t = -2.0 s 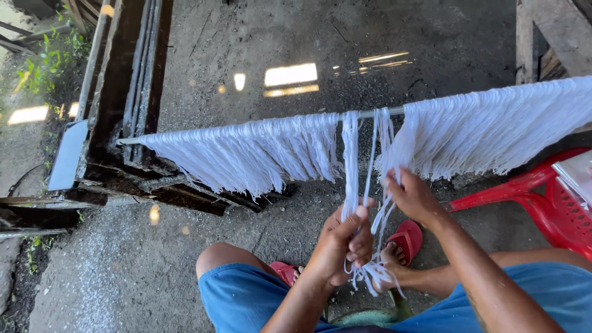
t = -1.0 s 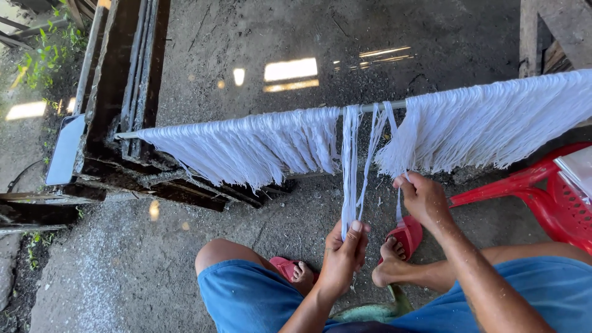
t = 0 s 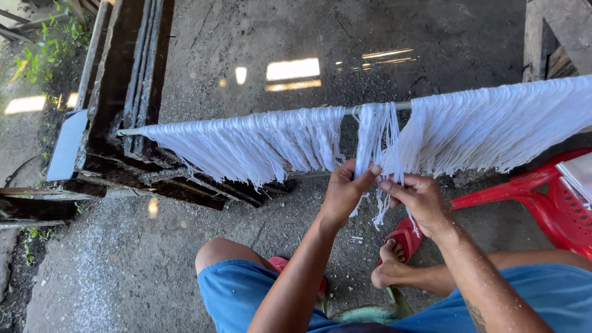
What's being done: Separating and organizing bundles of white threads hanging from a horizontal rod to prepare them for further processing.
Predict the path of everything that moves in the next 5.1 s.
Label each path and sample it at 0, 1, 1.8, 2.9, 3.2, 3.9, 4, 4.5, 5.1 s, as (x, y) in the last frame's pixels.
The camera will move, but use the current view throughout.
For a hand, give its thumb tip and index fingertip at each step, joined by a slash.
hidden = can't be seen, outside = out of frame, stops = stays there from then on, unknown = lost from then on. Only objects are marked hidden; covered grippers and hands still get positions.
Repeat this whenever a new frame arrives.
bundle of white threads: (376, 153) (367, 170) (359, 170) (363, 169) (364, 167) (361, 169) (359, 171) (357, 162) (366, 165)
left hand: (380, 168)/(376, 171) (368, 210)/(368, 216) (363, 212)/(362, 216) (357, 208)/(355, 212) (364, 205)/(360, 206) (356, 210)/(355, 215) (346, 206)/(347, 211) (326, 210)/(328, 216) (349, 190)/(353, 194)
right hand: (384, 184)/(384, 186) (372, 201)/(367, 199) (359, 226)/(351, 237) (367, 197)/(362, 194) (363, 199)/(362, 196) (354, 195)/(351, 194) (356, 196)/(355, 195) (390, 168)/(392, 170) (374, 201)/(376, 202)

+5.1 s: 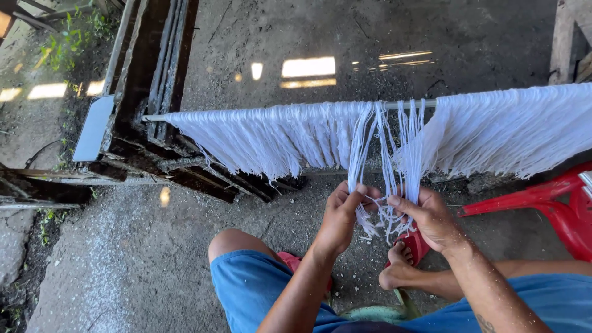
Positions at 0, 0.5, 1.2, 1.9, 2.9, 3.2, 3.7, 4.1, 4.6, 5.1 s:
bundle of white threads: (385, 162) (383, 163) (384, 166) (370, 163) (384, 158) (382, 166) (387, 166) (390, 160) (386, 166) (386, 168)
left hand: (367, 185)/(371, 190) (371, 200)/(374, 203) (376, 205)/(376, 202) (365, 226)/(372, 237) (334, 203)/(342, 206) (366, 211)/(362, 213) (372, 199)/(374, 198) (350, 198)/(352, 202) (367, 214)/(366, 215) (357, 209)/(353, 214)
right hand: (391, 198)/(392, 200) (395, 185)/(395, 193) (400, 198)/(397, 211) (401, 174)/(403, 174) (405, 174)/(409, 173) (365, 202)/(365, 200) (373, 208)/(374, 208) (388, 188)/(391, 194) (372, 207)/(368, 205) (374, 206)/(370, 204)

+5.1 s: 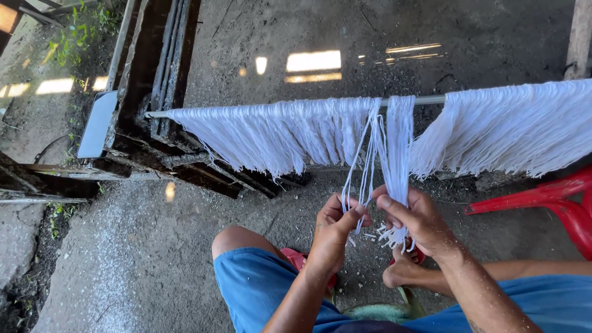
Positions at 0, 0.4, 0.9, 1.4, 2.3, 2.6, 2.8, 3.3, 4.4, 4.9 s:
bundle of white threads: (393, 165) (390, 165) (388, 158) (400, 166) (385, 161) (391, 162) (411, 160) (418, 156) (358, 126) (365, 141)
left hand: (362, 206)/(359, 211) (356, 207)/(353, 211) (359, 207)/(359, 217) (349, 202)/(351, 206) (354, 212)/(367, 221) (345, 209)/(360, 215) (334, 215)/(348, 229) (372, 209)/(389, 222) (348, 121)/(345, 94) (359, 118)/(343, 102)
right hand: (379, 203)/(375, 201) (380, 203)/(377, 203) (384, 181)/(368, 178) (392, 199)/(380, 207) (364, 198)/(354, 193) (376, 205)/(374, 204) (408, 191)/(405, 195) (412, 192)/(404, 203) (365, 114)/(364, 101) (379, 119)/(374, 120)

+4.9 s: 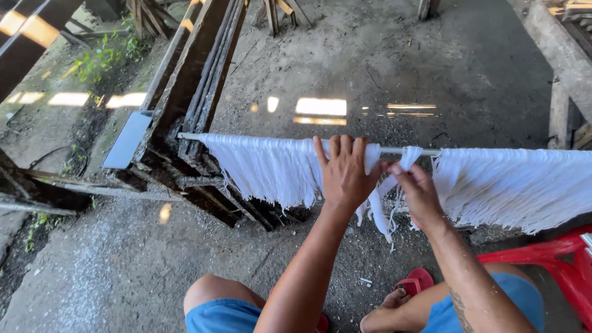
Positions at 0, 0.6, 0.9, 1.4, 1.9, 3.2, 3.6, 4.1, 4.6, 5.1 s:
bundle of white threads: (381, 185) (376, 184) (377, 185) (377, 187) (379, 189) (408, 209) (411, 209) (408, 205) stops
left hand: (377, 163)/(364, 147) (391, 203)/(371, 203) (381, 200)/(381, 206) (380, 211)/(376, 219) (376, 204)/(373, 227) (401, 215)/(400, 212) (407, 222)/(404, 216) (412, 221)/(405, 217) (411, 205)/(411, 204) (406, 194)/(405, 198)
right hand: (396, 166)/(390, 167) (378, 196)/(374, 199) (388, 195)/(387, 208) (381, 179)/(384, 189) (397, 166)/(403, 166) (411, 246)/(399, 255) (412, 218)/(410, 215) (410, 235)/(408, 233) (417, 206)/(417, 203) (431, 211)/(430, 215)

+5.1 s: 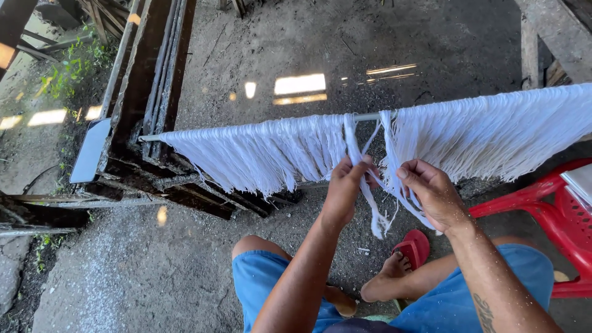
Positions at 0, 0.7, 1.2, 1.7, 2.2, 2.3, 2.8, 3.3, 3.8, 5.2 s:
bundle of white threads: (372, 166) (372, 166) (361, 173) (364, 176) (362, 183) (361, 184) (364, 174) (367, 175) (367, 175) (364, 182)
left hand: (370, 159)/(372, 163) (371, 185)/(375, 180) (366, 188)/(366, 187) (378, 205)/(376, 209) (369, 214)/(366, 218) (369, 217)/(364, 226) (369, 206)/(372, 208) (377, 202)/(377, 207) (373, 207)/(373, 214) (359, 196)/(365, 209)
right hand: (398, 172)/(397, 176) (391, 197)/(392, 188) (407, 191)/(406, 185) (382, 200)/(376, 202) (392, 188)/(405, 199) (389, 190)/(405, 200) (383, 210)/(386, 217) (386, 208)/(387, 216) (377, 196)/(373, 203) (391, 170)/(388, 167)

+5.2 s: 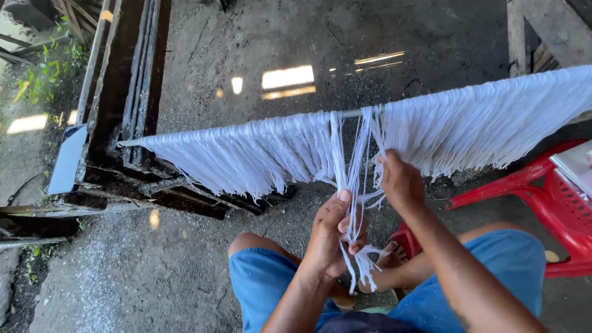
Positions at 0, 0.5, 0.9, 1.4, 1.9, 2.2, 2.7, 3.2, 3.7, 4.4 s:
bundle of white threads: (355, 176) (357, 170) (352, 174) (356, 165) (353, 171) (350, 161) (353, 170) (351, 174) (359, 165) (358, 171)
left hand: (351, 192)/(357, 204) (351, 212)/(355, 216) (354, 220)/(353, 224) (357, 190)/(358, 198) (341, 213)/(355, 222) (338, 183)/(341, 187) (346, 194)/(355, 200) (347, 204)/(349, 213) (320, 178)/(324, 176) (353, 197)/(360, 202)
right hand: (382, 162)/(379, 159) (375, 198)/(369, 205) (385, 183)/(379, 192) (359, 197)/(358, 197) (361, 183)/(354, 182) (343, 176)/(345, 179) (368, 177)/(361, 189) (355, 179)/(354, 188) (381, 167)/(376, 172) (362, 183)/(360, 198)

